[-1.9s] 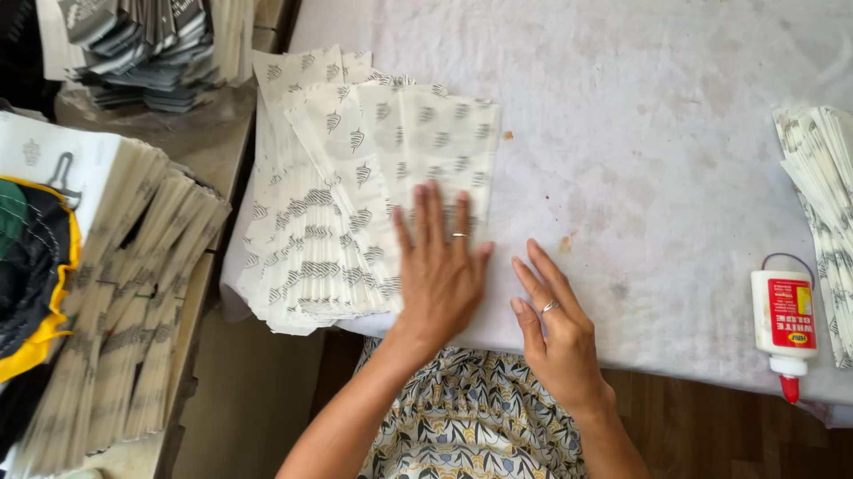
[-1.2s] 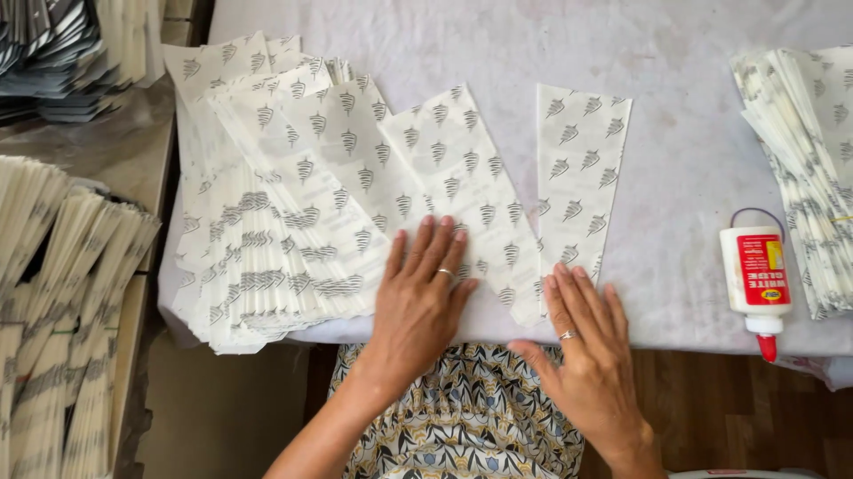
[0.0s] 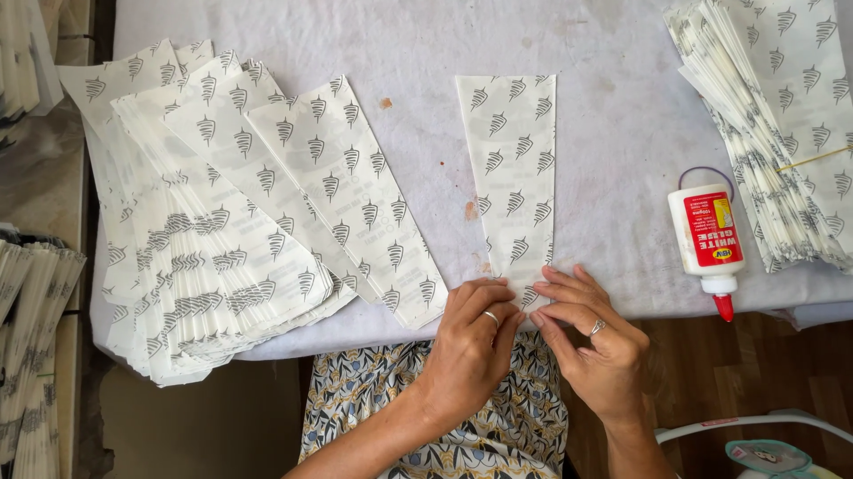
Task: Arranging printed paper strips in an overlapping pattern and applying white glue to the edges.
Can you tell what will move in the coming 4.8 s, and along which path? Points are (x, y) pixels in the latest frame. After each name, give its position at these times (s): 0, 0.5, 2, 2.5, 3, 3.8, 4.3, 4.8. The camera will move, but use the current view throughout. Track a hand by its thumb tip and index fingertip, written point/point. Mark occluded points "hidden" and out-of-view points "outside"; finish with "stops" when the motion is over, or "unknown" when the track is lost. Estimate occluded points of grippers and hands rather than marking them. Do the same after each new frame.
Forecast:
printed tapered paper strip: (512, 188) (508, 188) (601, 186) (601, 186) (601, 186) (608, 187) stops
printed tapered paper strip: (353, 197) (353, 197) (512, 195) (517, 188) (517, 188) (523, 188) (547, 199) (547, 199)
printed tapered paper strip: (260, 176) (260, 176) (416, 175) (422, 186) (422, 186) (422, 186) (422, 186) (484, 191)
left hand: (521, 313)/(518, 311) (498, 306)/(514, 301) (416, 278)/(442, 222) (531, 338)/(531, 306) (525, 320)/(520, 318) (519, 323)/(548, 276) (489, 315)/(489, 268) (541, 352)/(513, 284)
right hand: (535, 310)/(538, 313) (567, 299)/(544, 291) (545, 320)/(542, 305) (537, 333)/(545, 310) (548, 319)/(546, 313) (616, 307)/(619, 279) (600, 318)/(605, 286) (551, 327)/(556, 293)

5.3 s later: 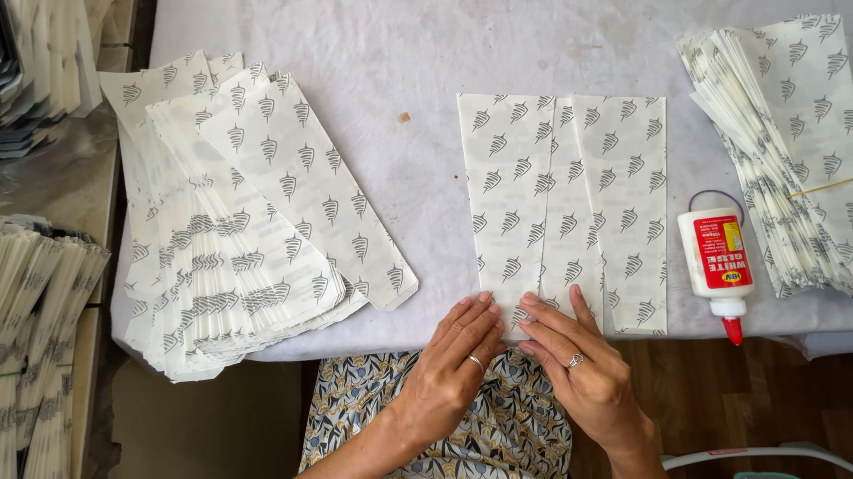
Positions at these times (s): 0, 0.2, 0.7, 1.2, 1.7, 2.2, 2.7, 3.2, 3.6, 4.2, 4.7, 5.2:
printed tapered paper strip: (308, 186) (308, 186) (308, 186) (412, 198) (451, 205) (454, 210) (454, 211) (454, 207) (454, 207) (463, 209) stops
printed tapered paper strip: hidden hidden hidden (255, 195) (255, 195) (255, 195) (255, 195) (224, 197) (193, 192) (383, 185) (388, 207) (389, 210)
fanned stack of printed paper strips: (225, 222) (225, 222) (225, 222) (225, 222) (225, 222) (225, 222) (225, 222) (209, 218) (193, 214) (198, 210) stops
left hand: (502, 351)/(506, 325) (509, 349)/(509, 329) (496, 326)/(505, 322) (487, 345)/(471, 293) (455, 346)/(456, 321) (454, 348)/(454, 334) (427, 322)/(444, 320) (303, 245)/(255, 189) (223, 244)/(230, 229) (424, 268)/(405, 242) (405, 289)/(396, 245) (429, 291)/(401, 249)
right hand: (523, 344)/(523, 321) (524, 343)/(525, 332) (539, 330)/(533, 322) (532, 333)/(507, 311) (502, 344)/(479, 322) (474, 342)/(470, 334) (479, 327)/(471, 317) (476, 325)/(464, 311) (476, 326)/(460, 313) (477, 331)/(462, 315) (485, 332)/(466, 316) (484, 334)/(463, 318)

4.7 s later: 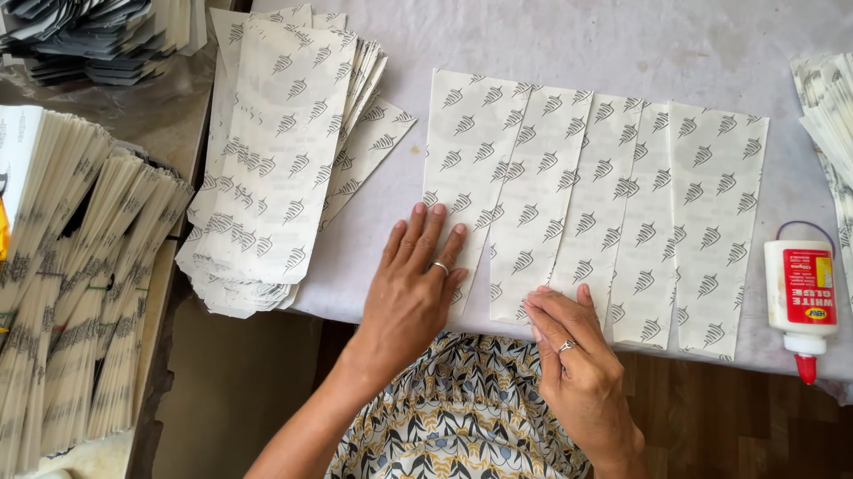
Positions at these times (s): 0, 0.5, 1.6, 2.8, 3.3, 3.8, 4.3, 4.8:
printed tapered paper strip: hidden hidden hidden hidden hidden (351, 124) (359, 140) (412, 175)
left hand: (465, 270)/(463, 226) (488, 276)/(468, 230) (441, 304)/(441, 300) (431, 306)/(427, 310) (366, 229)/(337, 195) (320, 165)/(277, 134) (333, 183)/(341, 205) (380, 242)/(362, 208)
right hand: (542, 325)/(526, 306) (542, 327)/(524, 308) (464, 307)/(463, 309) (458, 304)/(464, 311) (463, 307)/(461, 305) (462, 308)/(461, 304) (464, 309)/(462, 307) (466, 312)/(456, 301)

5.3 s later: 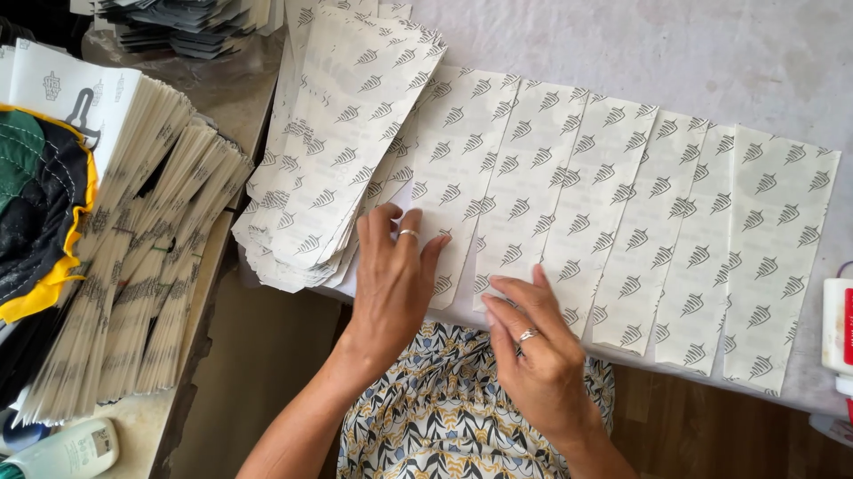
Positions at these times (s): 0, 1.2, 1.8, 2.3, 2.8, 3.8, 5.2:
white glue bottle with red cap: (842, 335) (842, 335) (842, 335) outside outside outside outside
left hand: (443, 236)/(418, 217) (427, 290)/(427, 292) (427, 277)/(451, 278) (735, 364)/(734, 370) (736, 376)/(737, 350) (722, 381)/(752, 342) (724, 351)/(756, 347)
right hand: (490, 312)/(486, 297) (450, 292)/(451, 297) (591, 300)/(608, 277) outside outside (850, 429)/outside (846, 429)/outside

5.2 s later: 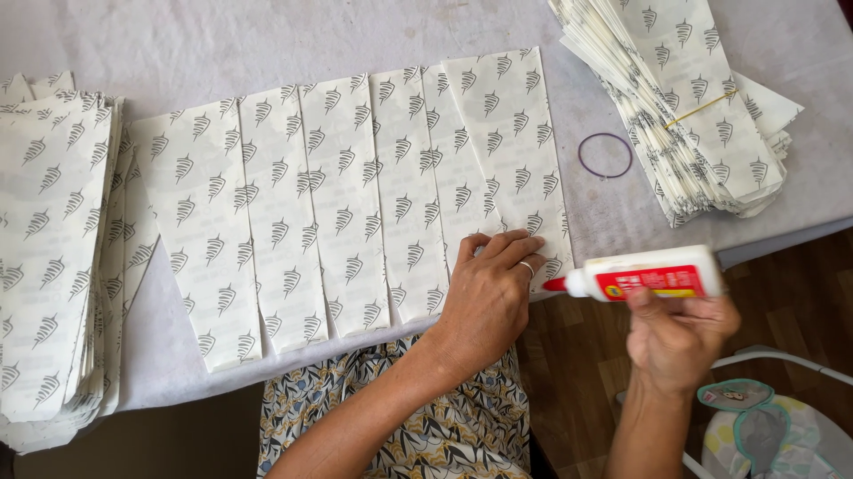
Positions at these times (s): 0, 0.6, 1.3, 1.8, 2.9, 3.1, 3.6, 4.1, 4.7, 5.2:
white glue bottle with red cap: (644, 277) (611, 279) (618, 287) (592, 282) (552, 282) (518, 289) (555, 283) (430, 302) (450, 298) (490, 284)
left hand: (517, 277)/(541, 260) (483, 303)/(474, 289) (485, 300)/(478, 281) (447, 299)/(477, 276) (411, 313)/(410, 292) (405, 301)/(412, 293) (373, 309)/(396, 286) (355, 352)/(351, 305) (340, 321)/(346, 306) (307, 332)/(329, 301)
right hand: (638, 292)/(666, 272) (606, 298)/(632, 270) (612, 302)/(639, 284) (586, 298)/(610, 277) (543, 297)/(568, 275) (506, 307)/(525, 289) (550, 302)/(570, 282) (415, 324)/(432, 294) (439, 314)/(460, 293) (485, 301)/(506, 270)

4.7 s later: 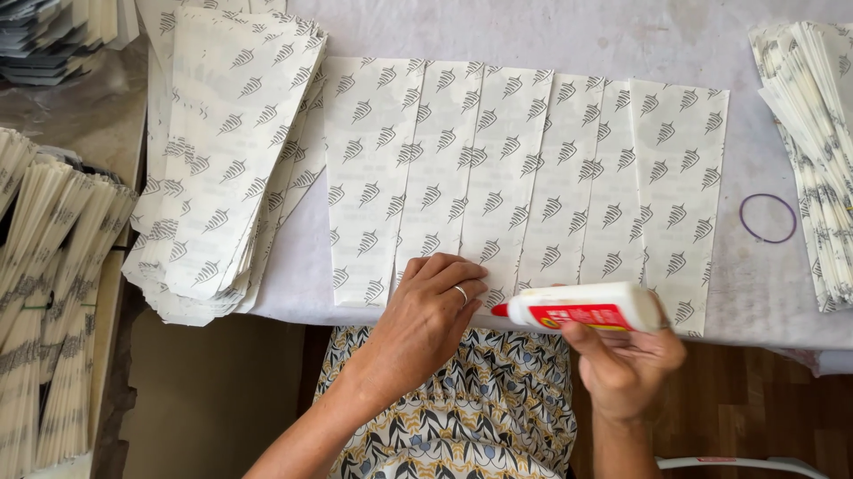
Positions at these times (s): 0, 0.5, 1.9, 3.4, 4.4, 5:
white glue bottle with red cap: (581, 309) (623, 308) (471, 300) (440, 285) (835, 330) (832, 303)
left hand: (484, 298)/(489, 285) (448, 298)/(480, 275) (395, 306)/(418, 286) (346, 300)/(363, 280) (586, 332)/(583, 312) (675, 342)/(682, 326)
right hand: (570, 321)/(597, 307) (619, 323)/(648, 300) (466, 316)/(489, 293) (433, 302)/(455, 273) (842, 314)/outside (699, 349)/(706, 340)

